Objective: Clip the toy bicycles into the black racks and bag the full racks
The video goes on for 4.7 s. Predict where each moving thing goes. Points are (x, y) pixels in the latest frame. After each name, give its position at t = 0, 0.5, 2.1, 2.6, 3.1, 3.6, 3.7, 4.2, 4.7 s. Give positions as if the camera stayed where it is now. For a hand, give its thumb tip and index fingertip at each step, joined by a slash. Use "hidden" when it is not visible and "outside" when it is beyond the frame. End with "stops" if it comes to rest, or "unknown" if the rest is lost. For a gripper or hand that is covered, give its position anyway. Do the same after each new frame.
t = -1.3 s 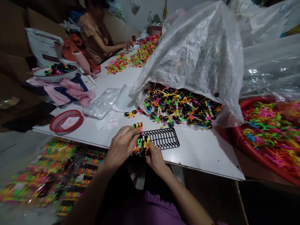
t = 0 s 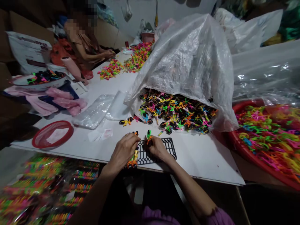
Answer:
black plastic rack: (153, 152) (155, 151) (141, 150) (141, 150) (137, 149) (141, 149) (141, 148) (143, 146) (141, 147)
green toy bicycle: (149, 137) (141, 137) (128, 137) (128, 137) (128, 138) (127, 138) (127, 137) (129, 135) (128, 134)
yellow and green toy bicycle: (165, 130) (165, 130) (145, 134) (147, 139) (154, 142) (139, 155) (138, 157) (135, 153) (129, 149)
right hand: (147, 142)/(145, 141) (143, 144)/(140, 143) (143, 144)/(144, 142) (143, 149)/(144, 147) (144, 149)/(146, 150) (138, 161)/(134, 160) (140, 164)/(135, 162) (137, 161)/(134, 158) (141, 146)/(139, 145)

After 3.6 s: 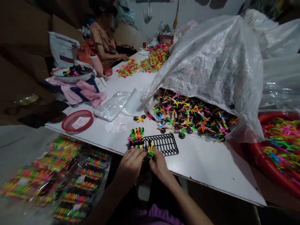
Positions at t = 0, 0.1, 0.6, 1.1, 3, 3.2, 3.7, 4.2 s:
black plastic rack: (155, 146) (155, 145) (156, 143) (155, 144) (161, 145) stops
yellow and green toy bicycle: (150, 152) (149, 154) (147, 149) (143, 144) hidden hidden hidden hidden
blue and orange toy bicycle: (161, 124) (161, 124) (161, 124) (161, 124) (153, 136) (154, 133) (164, 133) (158, 135)
left hand: (142, 156)/(147, 153) (143, 157)/(148, 153) (149, 157)/(150, 149) (143, 153)/(147, 149) (156, 141)/(152, 137) (152, 140)/(156, 135) (149, 135)/(153, 133) (148, 135)/(152, 131)
right hand: (150, 158)/(147, 156) (151, 160)/(147, 158) (148, 157)/(146, 154) (154, 143)/(151, 143) unknown

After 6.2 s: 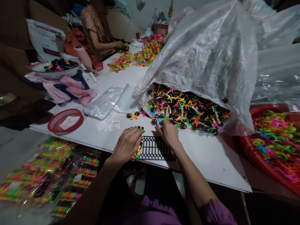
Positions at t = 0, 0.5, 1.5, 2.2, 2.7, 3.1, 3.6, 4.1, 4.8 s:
black plastic rack: (153, 148) (152, 149) (153, 149) (151, 158) (152, 154) (150, 149) (149, 142) (150, 140) (149, 150)
blue and orange toy bicycle: (158, 122) (154, 132) (147, 128) (144, 139) (143, 138) (143, 133) (141, 129) (140, 127) (141, 133)
blue and orange toy bicycle: hidden hidden hidden (143, 127) (153, 126) (153, 125) (154, 143) (141, 141) (142, 154)
left hand: (142, 136)/(145, 134) (142, 137)/(146, 136) (146, 136)/(148, 136) (143, 149)/(146, 147) (139, 145)/(144, 143) (139, 138)/(143, 136) (139, 144)/(143, 139) (143, 150)/(145, 147) (134, 139)/(136, 139)
right hand: (157, 128)/(160, 126) (152, 136)/(152, 135) (146, 140)/(144, 139) (144, 123)/(143, 121) (157, 133)/(156, 132) (153, 131)/(156, 131) (146, 146)/(146, 144) (145, 150)/(142, 149) (140, 140)/(138, 138)

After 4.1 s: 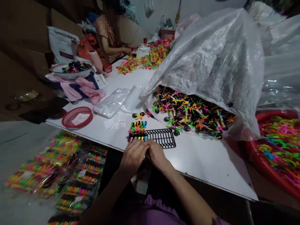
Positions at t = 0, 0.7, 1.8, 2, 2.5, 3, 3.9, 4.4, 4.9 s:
black plastic rack: (154, 139) (154, 149) (155, 152) (155, 153) (156, 148) (154, 148) (150, 140) stops
blue and orange toy bicycle: (145, 126) (146, 132) (148, 137) (147, 137) (148, 132) hidden hidden hidden hidden
blue and orange toy bicycle: (146, 139) (146, 151) (145, 155) (145, 156) (146, 149) (144, 149) (141, 143) hidden hidden
green toy bicycle: hidden (177, 130) (165, 128) (162, 129) (161, 135) (152, 132) (147, 124) (145, 125) (143, 126)
green toy bicycle: hidden hidden hidden hidden (171, 121) (171, 121) (169, 116) (153, 135) (151, 136)
left hand: (148, 148)/(149, 145) (139, 137)/(141, 137) (143, 143)/(143, 140) (145, 142)/(144, 139) (148, 137)/(149, 132) (152, 138)/(151, 137) (144, 131)/(144, 131) (145, 131)/(145, 127) (148, 145)/(146, 139)
right hand: (149, 149)/(146, 148) (145, 138)/(143, 137) (164, 133)/(164, 133) (161, 133)/(165, 133) (154, 139)/(153, 137) (150, 140)/(148, 140) (169, 121)/(169, 121) (154, 140)/(152, 139) (150, 145)/(149, 145)

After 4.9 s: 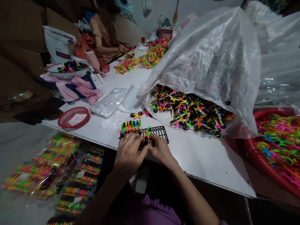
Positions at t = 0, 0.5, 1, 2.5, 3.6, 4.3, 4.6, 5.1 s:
black plastic rack: (146, 137) (146, 139) (144, 144) (145, 146) (150, 144) (150, 142) (149, 141) (148, 141)
green toy bicycle: (148, 136) (146, 144) (140, 143) (140, 147) hidden hidden hidden hidden
yellow toy bicycle: hidden hidden hidden (150, 123) (155, 130) (150, 131) (151, 134) (147, 132)
left hand: (146, 145)/(144, 139) (142, 150)/(144, 144) (136, 155)/(142, 153) (141, 136)/(142, 138) (163, 135)/(159, 133) (149, 134)/(150, 131) (151, 135)/(149, 128) (149, 132)/(149, 133)
right hand: (148, 145)/(147, 145) (147, 150)/(144, 148) (153, 135)/(150, 134) (152, 126)/(149, 120) (155, 142)/(160, 142) (150, 136)/(148, 135) (153, 139)/(149, 138) (148, 137)/(147, 136)

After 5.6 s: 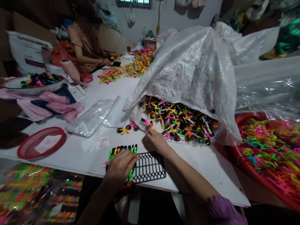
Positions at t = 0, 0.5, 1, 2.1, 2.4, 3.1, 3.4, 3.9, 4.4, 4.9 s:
black plastic rack: (138, 167) (137, 167) (139, 159) (134, 168) (138, 164) (138, 164) (137, 168) (137, 170) (137, 167) (137, 171)
orange toy bicycle: (154, 127) (149, 134) (157, 135) (134, 170) (136, 168) hidden hidden hidden (135, 172) hidden
pink and orange toy bicycle: (147, 123) (139, 139) (139, 139) (139, 139) (139, 142) (139, 158) (146, 150) (146, 155) (158, 156) (150, 172)
left hand: (136, 156)/(137, 158) (136, 155)/(136, 157) (138, 145)/(137, 146) (133, 169)/(135, 164) (132, 151)/(130, 152) (138, 153)/(141, 147) (141, 154)/(138, 143) (151, 148)/(146, 134) (139, 148)/(134, 133) (144, 148)/(144, 137)
right hand: (149, 137)/(147, 137) (151, 138)/(154, 139) (153, 144)/(155, 144) (144, 154)/(141, 153) (145, 136)/(145, 135) (142, 153)/(138, 151) (144, 153)/(142, 150) (148, 160)/(147, 156) (146, 158)/(150, 157) (138, 176)/(135, 175)

